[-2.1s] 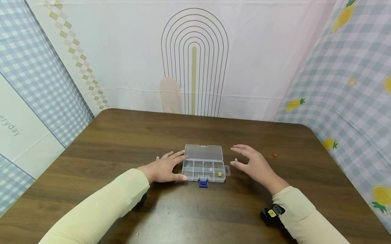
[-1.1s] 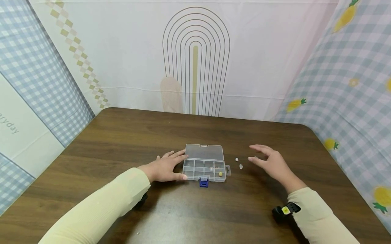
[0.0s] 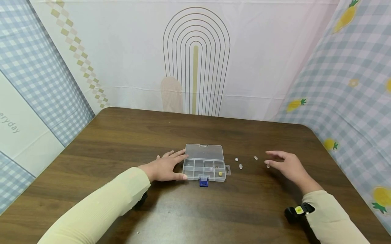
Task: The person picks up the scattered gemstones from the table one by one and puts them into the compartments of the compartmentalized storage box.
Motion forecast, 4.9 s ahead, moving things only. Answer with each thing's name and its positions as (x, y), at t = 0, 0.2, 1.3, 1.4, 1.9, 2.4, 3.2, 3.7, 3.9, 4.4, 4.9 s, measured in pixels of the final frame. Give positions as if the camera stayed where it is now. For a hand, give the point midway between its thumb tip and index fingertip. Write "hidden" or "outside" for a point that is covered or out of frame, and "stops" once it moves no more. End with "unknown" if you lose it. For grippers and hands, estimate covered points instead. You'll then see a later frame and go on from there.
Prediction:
right hand: (266, 156) (267, 158) (267, 165) (267, 165) (267, 166) (267, 166) (267, 166) (264, 163) (264, 161) (258, 159) (249, 158)

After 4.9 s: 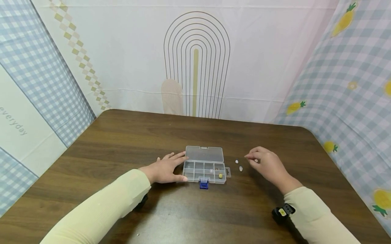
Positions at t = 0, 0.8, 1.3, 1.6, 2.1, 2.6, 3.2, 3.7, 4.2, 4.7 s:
right hand: (249, 159) (233, 162) (223, 165) (219, 167) (214, 171) (212, 172) (211, 169) (217, 164) (227, 160) (240, 156)

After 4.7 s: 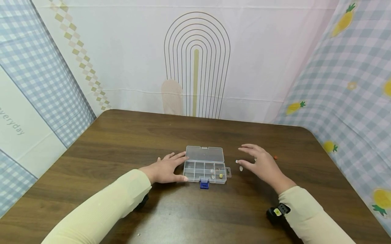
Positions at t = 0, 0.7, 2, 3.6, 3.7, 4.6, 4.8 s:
right hand: (240, 156) (255, 152) (271, 152) (275, 157) stops

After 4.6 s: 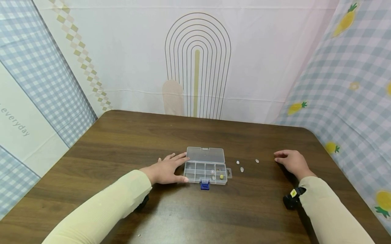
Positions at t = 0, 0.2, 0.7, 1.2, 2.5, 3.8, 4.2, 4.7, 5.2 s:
right hand: (275, 157) (275, 157) (272, 153) (269, 150) (248, 153) (220, 161) (213, 163) (207, 163) (203, 164)

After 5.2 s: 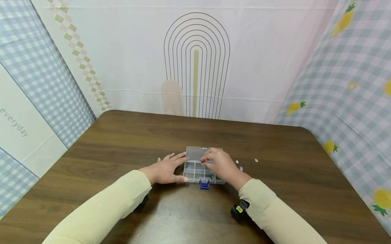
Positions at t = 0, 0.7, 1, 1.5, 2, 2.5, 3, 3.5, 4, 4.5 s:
right hand: (202, 164) (201, 167) (199, 164) (203, 160) (211, 158) (224, 151) (234, 149) (242, 151) (250, 152) (253, 153)

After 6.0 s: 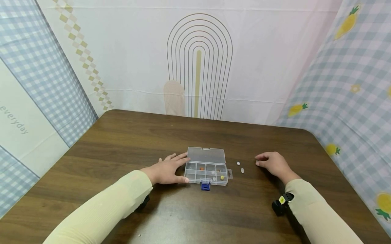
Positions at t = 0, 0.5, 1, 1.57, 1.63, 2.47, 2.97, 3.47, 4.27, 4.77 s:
right hand: (257, 161) (257, 162) (256, 161) (252, 158) (252, 158) (241, 157) (232, 159) (223, 163) (211, 169) (205, 171)

